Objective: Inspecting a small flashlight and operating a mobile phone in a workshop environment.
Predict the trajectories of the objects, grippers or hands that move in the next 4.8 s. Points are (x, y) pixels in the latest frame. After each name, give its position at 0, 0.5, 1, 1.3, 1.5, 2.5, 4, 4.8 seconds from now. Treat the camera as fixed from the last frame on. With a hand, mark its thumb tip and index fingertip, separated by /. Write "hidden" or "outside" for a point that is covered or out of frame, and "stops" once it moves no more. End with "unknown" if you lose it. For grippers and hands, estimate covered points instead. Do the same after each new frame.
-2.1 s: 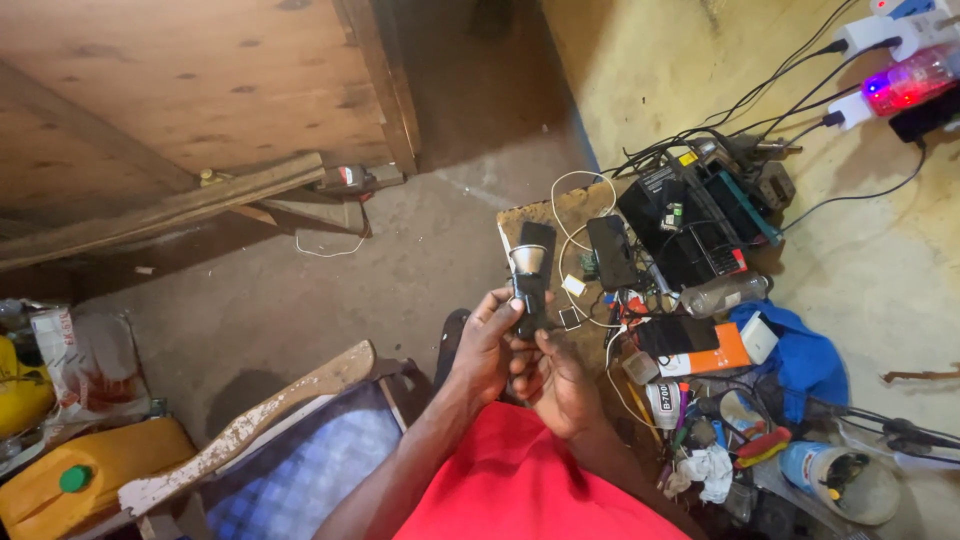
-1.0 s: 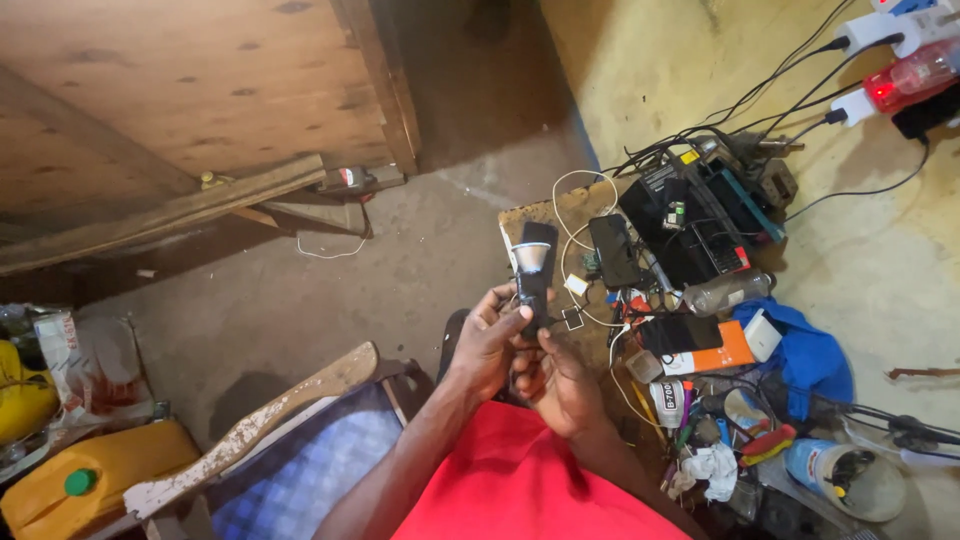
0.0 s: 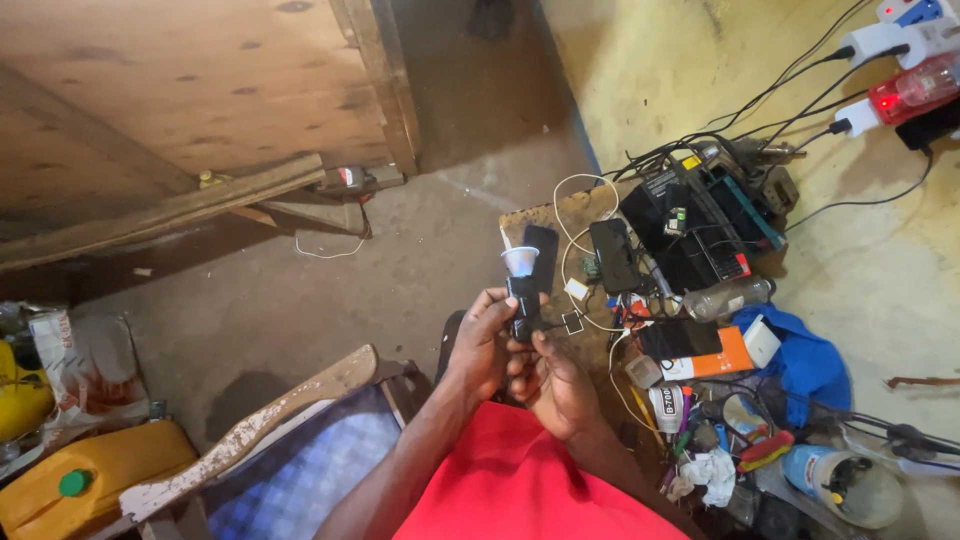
left hand: (514, 301)/(513, 296) (518, 309)/(517, 292) (523, 311)/(519, 290) (519, 306)/(516, 294) (519, 304)/(515, 296) (525, 317)/(523, 297) (532, 314)/(526, 300) (538, 324)/(531, 295)

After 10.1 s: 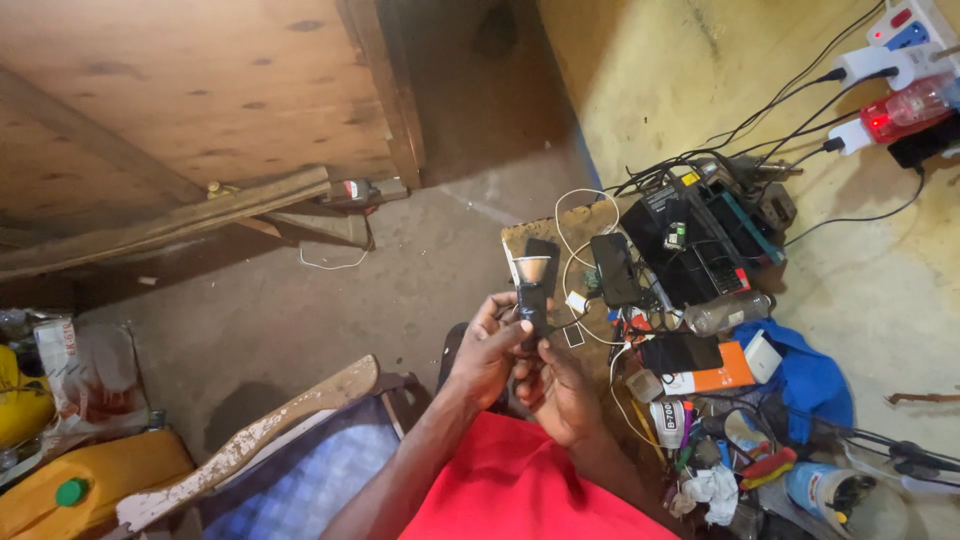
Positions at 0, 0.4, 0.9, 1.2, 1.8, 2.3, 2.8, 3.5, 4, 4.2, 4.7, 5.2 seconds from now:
small black flashlight with silver reflector: (531, 303) (531, 302) (531, 304) (530, 305) (529, 305) (522, 315) (502, 293) (465, 242) (450, 224) stops
left hand: (530, 326)/(525, 296) (530, 325)/(522, 304) (523, 322)/(519, 309) (522, 320)/(518, 314) (520, 319)/(519, 312) (517, 335)/(510, 325) (491, 302)/(486, 305) (447, 248)/(439, 248) (433, 228)/(425, 228) (424, 224)/(420, 226) stops
right hand: (542, 340)/(518, 348) (544, 343)/(520, 348) (542, 346)/(516, 351) (543, 347)/(516, 354) (540, 346)/(509, 354) (534, 356)/(505, 366) (519, 332)/(491, 342) (479, 283)/(455, 289) (473, 265)/(445, 271) (464, 262)/(437, 268) (470, 264)/(442, 268) (463, 268)/(440, 272)

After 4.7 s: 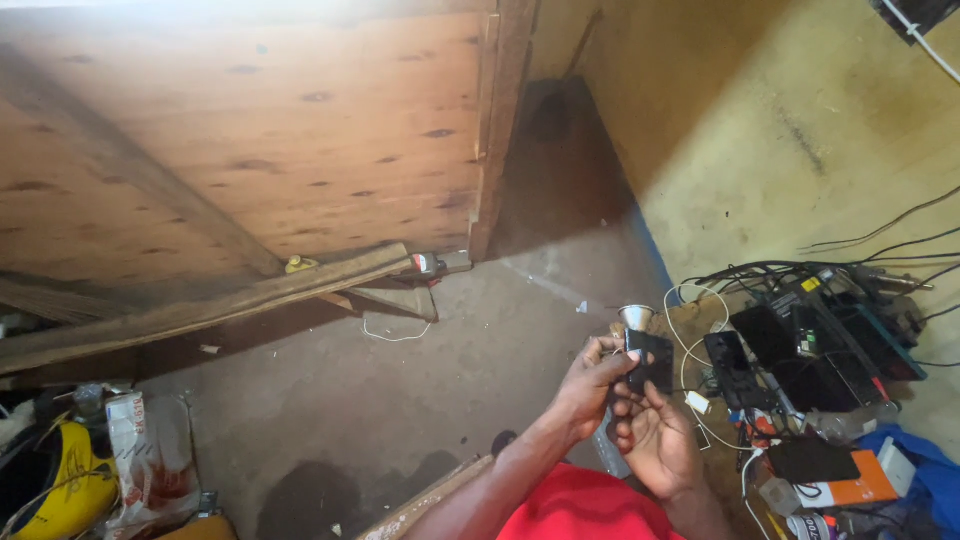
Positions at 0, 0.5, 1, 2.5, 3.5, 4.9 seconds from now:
small black flashlight with silver reflector: (636, 347) (635, 352) (631, 357) (628, 353) (649, 358) (690, 358)
left hand: (637, 355)/(622, 351) (637, 363)/(619, 356) (633, 373)/(622, 361) (627, 359)/(614, 360) (651, 373)/(640, 364) (691, 365)/(682, 366)
right hand: (649, 386)/(617, 388) (643, 390)/(616, 392) (636, 395)/(614, 398) (637, 390)/(609, 394) (652, 395)/(629, 399) (695, 397)/(668, 405)

